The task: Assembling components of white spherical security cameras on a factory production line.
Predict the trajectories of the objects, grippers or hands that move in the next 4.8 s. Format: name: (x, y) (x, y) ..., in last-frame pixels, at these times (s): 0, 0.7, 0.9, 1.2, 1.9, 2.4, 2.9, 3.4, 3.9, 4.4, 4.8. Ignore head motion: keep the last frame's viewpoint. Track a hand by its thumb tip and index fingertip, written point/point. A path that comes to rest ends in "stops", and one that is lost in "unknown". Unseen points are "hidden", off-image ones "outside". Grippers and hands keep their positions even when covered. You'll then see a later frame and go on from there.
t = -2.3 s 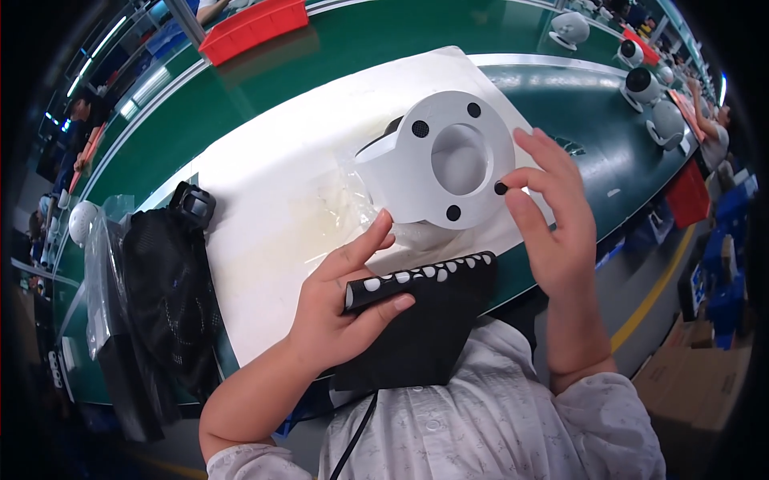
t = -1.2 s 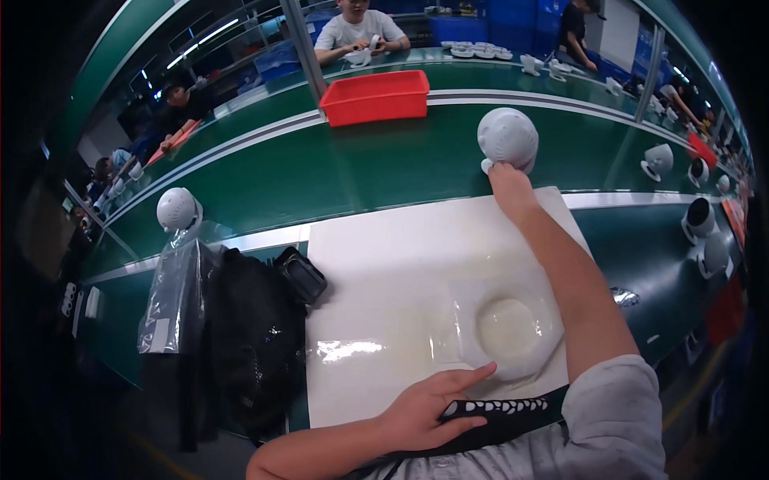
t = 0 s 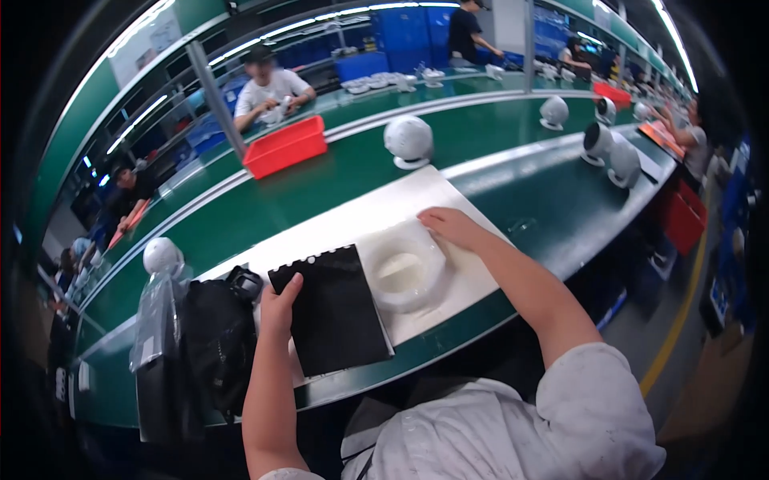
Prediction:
black sheet of adhesive rubber pads: (333, 310) (316, 318) (316, 318) (316, 318) (316, 318) (316, 318) (316, 318) (318, 328) (312, 312) (315, 307) (323, 312)
left hand: (296, 276)/(299, 274) (293, 291)/(273, 265) (289, 288)/(274, 267) (259, 275)/(246, 263) (289, 278)/(278, 267) (286, 281)/(275, 270) (301, 286)/(291, 268) (296, 298)/(280, 278) (288, 287)/(269, 265) (292, 291)/(258, 263) (296, 298)/(286, 285)
right hand: (423, 218)/(419, 220) (422, 227)/(418, 219) (424, 229)/(418, 219) (434, 225)/(429, 216) (435, 229)/(428, 224) stops

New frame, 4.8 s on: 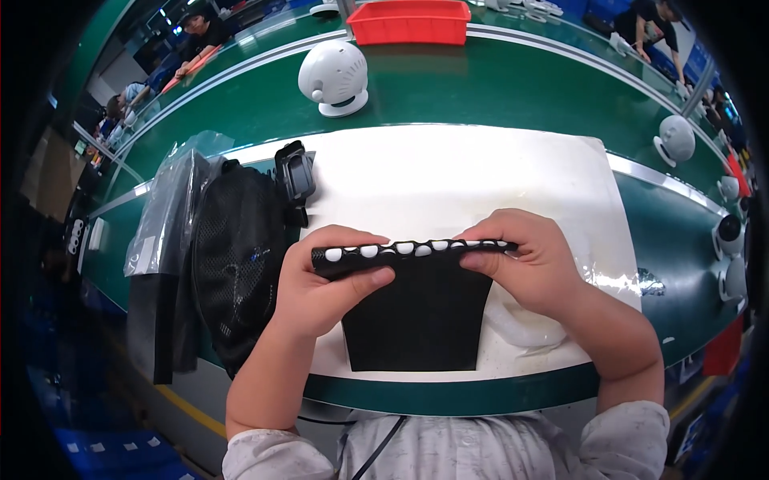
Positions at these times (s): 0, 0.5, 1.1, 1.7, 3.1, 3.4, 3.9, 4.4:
white spherical security camera: (334, 77) (334, 77) (334, 77) (406, 65) (560, 279) stops
black sheet of adhesive rubber pads: (417, 300) (410, 302) (415, 306) (399, 334) (464, 384) (456, 382) (451, 389) (457, 387)
left hand: (388, 276)/(378, 248) (382, 268)/(372, 259) (391, 293)/(393, 256) (339, 347)/(348, 310) (454, 376)/(467, 344) (451, 372)/(463, 350) (453, 378)/(467, 357) (457, 376)/(470, 356)
right hand: (466, 266)/(462, 246) (461, 261)/(452, 230) (467, 278)/(455, 232) (384, 121)/(397, 100) (528, 394)/(564, 356) (537, 376)/(551, 363) (519, 377)/(535, 377) (486, 443)/(498, 437)

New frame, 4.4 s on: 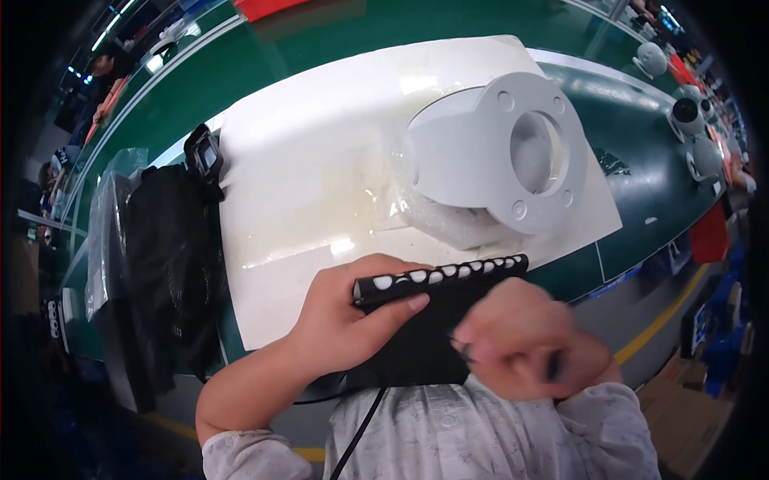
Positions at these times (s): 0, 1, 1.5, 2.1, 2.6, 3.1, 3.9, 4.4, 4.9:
white spherical security camera: (495, 158) (495, 158) (495, 158) (495, 158) (495, 158) (495, 158) (495, 158) (495, 158) outside
black sheet of adhesive rubber pads: (427, 318) (445, 316) (445, 314) (442, 317) (433, 320) (435, 323) (435, 318) (434, 316) (439, 330)
small round black rubber pad: (463, 349) (547, 113) (547, 113) (547, 113) (547, 113) (547, 113) (547, 113) (547, 113) hidden
small round black rubber pad: hidden (559, 75) (501, 120) (504, 110) (504, 110) (504, 110) (504, 110) (504, 110) hidden
small round black rubber pad: hidden hidden hidden (526, 202) (513, 224) (514, 218) (514, 218) (514, 218) hidden
left hand: (416, 303)/(423, 275) (410, 323)/(417, 287) (412, 322)/(418, 287) (419, 316)/(425, 279) (419, 315)/(425, 279) (417, 312)/(421, 282) (415, 310)/(412, 291) (412, 306)/(408, 285) (404, 333)/(405, 307)
right hand: (471, 373)/(479, 360) (574, 115)/outside (515, 111)/outside (532, 219)/(551, 202) (507, 250)/(531, 218) (492, 293)/(492, 281) (568, 211)/(570, 205) (611, 193)/(581, 148) (462, 46)/(457, 33)

